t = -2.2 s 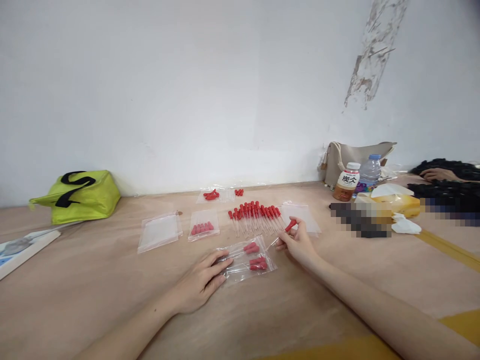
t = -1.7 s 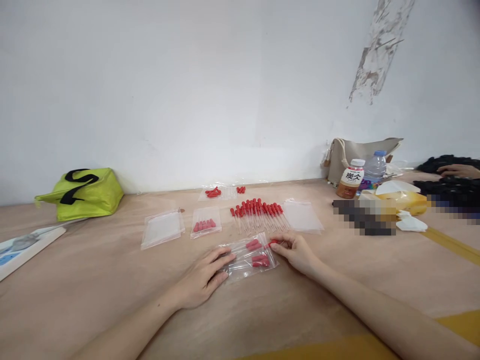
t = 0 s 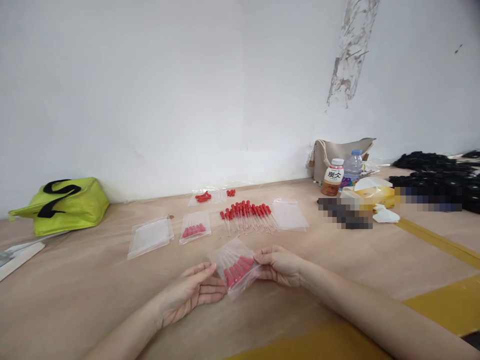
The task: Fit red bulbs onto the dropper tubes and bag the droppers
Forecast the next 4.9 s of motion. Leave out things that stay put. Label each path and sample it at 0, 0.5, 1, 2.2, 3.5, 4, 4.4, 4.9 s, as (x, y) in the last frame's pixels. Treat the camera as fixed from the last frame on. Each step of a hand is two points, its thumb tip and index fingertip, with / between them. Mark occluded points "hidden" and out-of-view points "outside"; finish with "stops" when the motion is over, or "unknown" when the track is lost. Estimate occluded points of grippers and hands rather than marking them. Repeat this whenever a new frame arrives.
clear zip bag: (237, 267) (204, 258) (201, 227) (195, 227) stops
clear zip bag: hidden hidden (288, 215) (227, 285) (245, 270) (242, 270) (244, 270) (246, 265)
dropper with red bulb: hidden hidden hidden hidden hidden (282, 225) (276, 232) (261, 254)
left hand: (219, 265)/(219, 271) (204, 252)/(198, 236) (206, 221)/(196, 212) (229, 270)/(230, 245) (234, 291)/(245, 274) (229, 292)/(241, 277) (231, 291)/(242, 272) (233, 288)/(241, 260)
right hand: (249, 258)/(254, 262) (259, 250)/(261, 254) (292, 212)/(299, 211) (257, 262)/(256, 259) unknown

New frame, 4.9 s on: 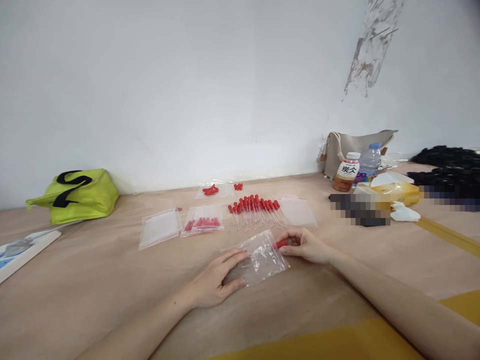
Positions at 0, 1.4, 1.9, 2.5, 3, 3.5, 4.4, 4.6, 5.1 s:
dropper with red bulb: (271, 249) (254, 254) (253, 250) hidden hidden hidden hidden hidden hidden
dropper with red bulb: hidden (286, 200) (287, 229) (268, 247) hidden hidden hidden hidden hidden
dropper with red bulb: hidden hidden hidden hidden hidden (281, 203) (284, 234) (281, 237) (269, 244)
left hand: (243, 282)/(252, 254) (230, 278)/(245, 263) (231, 276)/(245, 258) (231, 277)/(246, 261) (231, 277)/(244, 257) (230, 277)/(244, 260) (230, 276)/(244, 259) (229, 276)/(245, 261) (230, 277)/(246, 269)
right hand: (281, 252)/(278, 246) (286, 201)/(287, 195) (285, 225)/(295, 216) (272, 250)/(275, 245) (283, 210)/(286, 210) (271, 197)/(275, 198) (285, 228)/(288, 222) (281, 234)/(289, 232) (275, 245)/(273, 242)

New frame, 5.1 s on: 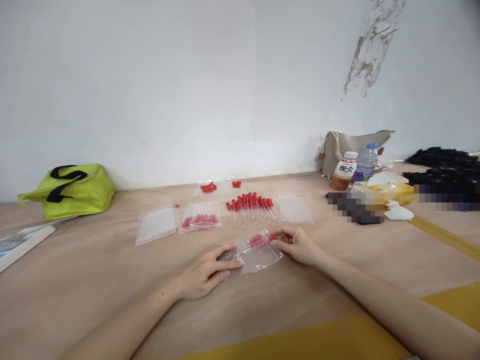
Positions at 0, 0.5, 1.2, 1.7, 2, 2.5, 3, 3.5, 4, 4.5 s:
dropper with red bulb: hidden hidden hidden hidden (285, 216) (274, 237) (265, 248) hidden hidden hidden
right hand: (272, 242)/(270, 239) (271, 243)/(271, 242) (270, 208)/(272, 207) unknown

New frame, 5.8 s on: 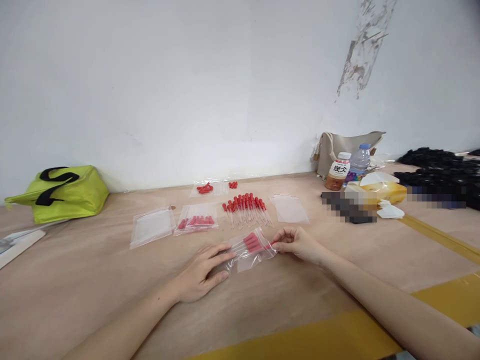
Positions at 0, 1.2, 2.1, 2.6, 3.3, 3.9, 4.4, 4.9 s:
clear zip bag: (249, 251) (249, 255) (248, 258) (248, 252) (215, 252) (200, 219) stops
clear zip bag: hidden hidden hidden hidden hidden hidden (292, 197) (232, 241)
dropper with red bulb: (266, 249) (259, 258) hidden hidden hidden hidden hidden hidden
left hand: (225, 274)/(237, 255) (226, 274)/(237, 255) (219, 275)/(237, 257) (215, 261)/(228, 245) (219, 242)/(214, 240) (204, 204)/(203, 203) (208, 244)/(211, 238) (206, 244)/(209, 231)
right hand: (274, 247)/(277, 242) (271, 239)/(276, 243) (265, 241)/(270, 233) (258, 236)/(256, 236) (247, 258)/(252, 260) unknown

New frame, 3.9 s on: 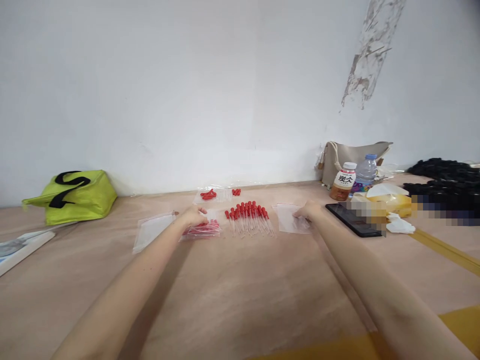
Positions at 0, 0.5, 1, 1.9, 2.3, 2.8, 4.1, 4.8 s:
clear zip bag: hidden (296, 207) (233, 251) (241, 268) (242, 268) (241, 267) (245, 263) (245, 264)
dropper with red bulb: hidden hidden hidden (268, 221) (268, 220) (269, 212) (258, 253) (261, 260)
left hand: (207, 211)/(206, 210) (210, 253)/(213, 246) (207, 253)/(211, 240) (226, 280)/(234, 266) (225, 279)/(233, 268) (219, 283)/(230, 270) (224, 284)/(233, 262) (225, 288)/(241, 280)

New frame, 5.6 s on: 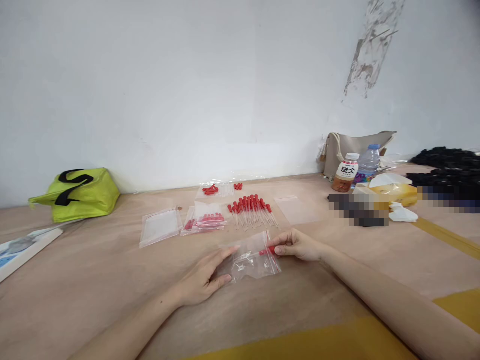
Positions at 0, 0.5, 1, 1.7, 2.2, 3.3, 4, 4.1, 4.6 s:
dropper with red bulb: hidden hidden (275, 208) (286, 228) (267, 246) (255, 264) hidden hidden hidden
dropper with red bulb: hidden hidden hidden hidden hidden hidden (266, 212) (267, 212) (273, 200)
left hand: (228, 276)/(238, 247) (230, 278)/(241, 259) (229, 273)/(241, 259) unknown
right hand: (277, 250)/(267, 249) (275, 255)/(273, 254) (270, 213)/(272, 209) (285, 222)/(291, 209) (277, 241)/(278, 237) (272, 254)/(271, 257) (264, 208)/(268, 209) (263, 207)/(267, 208) (271, 198)/(272, 200)

